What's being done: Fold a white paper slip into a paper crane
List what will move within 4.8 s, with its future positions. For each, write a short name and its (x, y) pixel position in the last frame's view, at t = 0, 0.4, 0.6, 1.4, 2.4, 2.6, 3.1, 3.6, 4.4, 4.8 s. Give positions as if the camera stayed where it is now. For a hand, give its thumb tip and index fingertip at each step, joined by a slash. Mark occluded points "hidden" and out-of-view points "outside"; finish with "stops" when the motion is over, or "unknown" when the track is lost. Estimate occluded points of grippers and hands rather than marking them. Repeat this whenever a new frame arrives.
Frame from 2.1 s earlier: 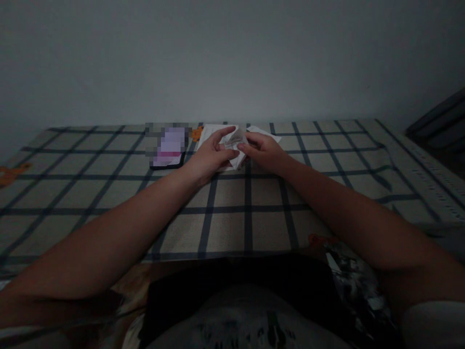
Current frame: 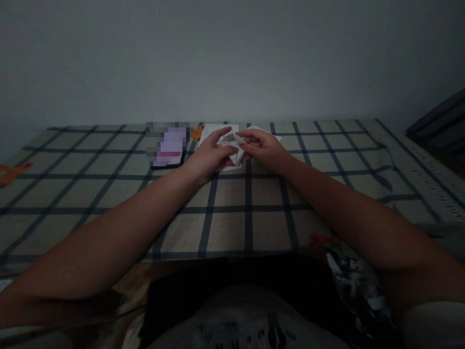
left hand: (239, 152)/(233, 128) (242, 155)/(236, 129) (241, 155)/(235, 130) (243, 157)/(235, 130) (241, 156)/(235, 129) (242, 157)/(236, 129) (243, 161)/(236, 128) (236, 139)/(234, 125) (238, 139)/(236, 146) (238, 143)/(237, 148)
right hand: (239, 147)/(235, 136) (240, 144)/(236, 134) (240, 144)/(236, 133) (240, 144)/(236, 134) (239, 149)/(236, 134) (240, 149)/(236, 134) (241, 147)/(239, 131) (244, 145)/(243, 132) (240, 142)/(239, 146) (239, 144)/(240, 150)

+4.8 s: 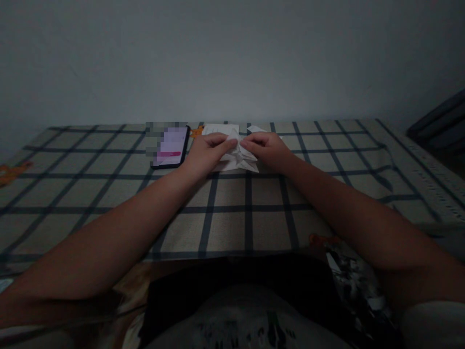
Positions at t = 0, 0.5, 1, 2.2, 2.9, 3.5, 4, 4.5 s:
white folded origami paper: (240, 155) (240, 158) (239, 160) (233, 162) (236, 159) (234, 155) (234, 145) (236, 139)
left hand: (238, 143)/(238, 148) (240, 143)/(238, 149) (241, 142)/(236, 153) (229, 138)/(234, 148) (240, 138)/(233, 147) (240, 143)/(235, 147) (224, 118)/(236, 134) (224, 118)/(237, 134)
right hand: (239, 144)/(241, 150) (237, 147)/(242, 154) (237, 150)/(242, 155) (234, 155)/(238, 159) (238, 150)/(243, 155) (238, 148)/(242, 154) (240, 138)/(244, 144) (241, 138)/(241, 138)

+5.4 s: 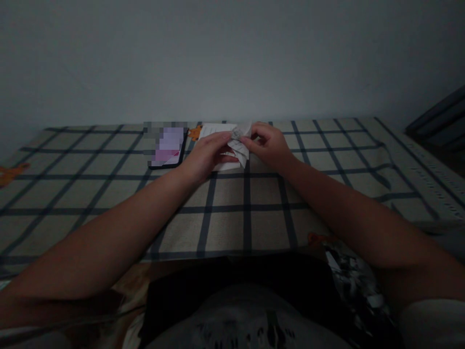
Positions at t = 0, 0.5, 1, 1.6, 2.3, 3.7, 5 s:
white folded origami paper: (239, 144) (239, 147) (239, 141) (241, 143) (239, 142) (239, 150) (241, 157)
left hand: (233, 133)/(237, 137) (241, 142)/(241, 144) (227, 128)/(238, 137) (241, 140)/(240, 143) (239, 141)/(236, 142) (240, 147)/(233, 151) (242, 150)/(238, 157)
right hand: (240, 140)/(251, 144) (240, 142)/(250, 147) (240, 139)/(246, 143) (239, 139)/(248, 143) (239, 138)/(240, 139) (238, 141)/(243, 143) (243, 131)/(247, 141)

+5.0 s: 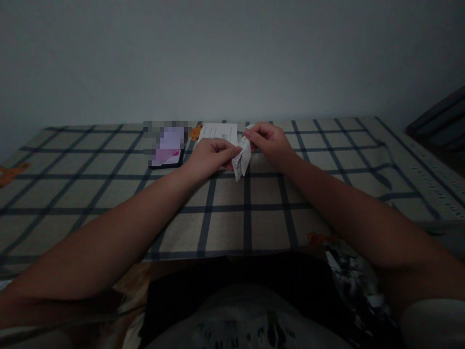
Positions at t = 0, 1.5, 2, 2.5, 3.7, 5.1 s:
white folded origami paper: (241, 157) (236, 141) (238, 140) (238, 141) (241, 139) (242, 139)
left hand: (242, 150)/(239, 157) (236, 134)/(233, 142) (235, 140)/(236, 137) (235, 139)/(237, 139) (243, 149)/(238, 128) (243, 158)/(240, 127)
right hand: (243, 131)/(247, 140) (237, 140)/(239, 139) (238, 137)/(246, 139) (238, 141)/(241, 140) (239, 137)/(245, 138) (241, 132)/(247, 136)

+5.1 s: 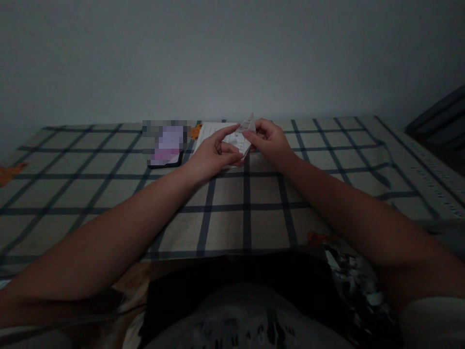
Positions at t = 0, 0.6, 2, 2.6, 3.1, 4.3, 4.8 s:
left hand: (243, 158)/(240, 127) (239, 144)/(238, 132) (241, 146)/(240, 133) (235, 142)/(232, 128) (237, 143)/(231, 126) (238, 135)/(236, 134) (236, 136)/(232, 139)
right hand: (241, 131)/(247, 135) (238, 141)/(244, 140) (238, 142)/(242, 142) (239, 141)/(241, 132) (239, 141)/(240, 131) (238, 141)/(243, 140) (237, 146)/(237, 145)

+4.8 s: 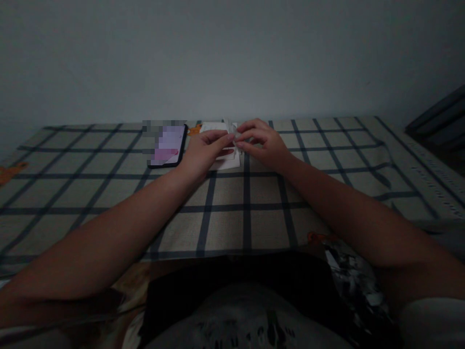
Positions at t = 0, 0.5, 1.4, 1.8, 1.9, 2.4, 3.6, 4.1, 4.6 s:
white folded origami paper: (233, 136) (232, 138) (235, 141) (238, 139) (237, 140) (237, 142) (241, 136) (245, 134) (245, 133)
left hand: (236, 136)/(232, 139) (227, 134)/(225, 119) (232, 140)/(234, 128) (234, 142)/(233, 126) (234, 143)/(231, 123) (237, 143)/(229, 119) (243, 146)/(240, 155) (246, 150)/(243, 158) (246, 157)/(245, 151)
right hand: (237, 146)/(237, 145) (241, 140)/(235, 132) (241, 142)/(236, 134) (240, 139)/(240, 130) (239, 140)/(239, 127) (236, 143)/(243, 142) (237, 141)/(241, 138) (239, 136)/(249, 138) (240, 134)/(251, 137)

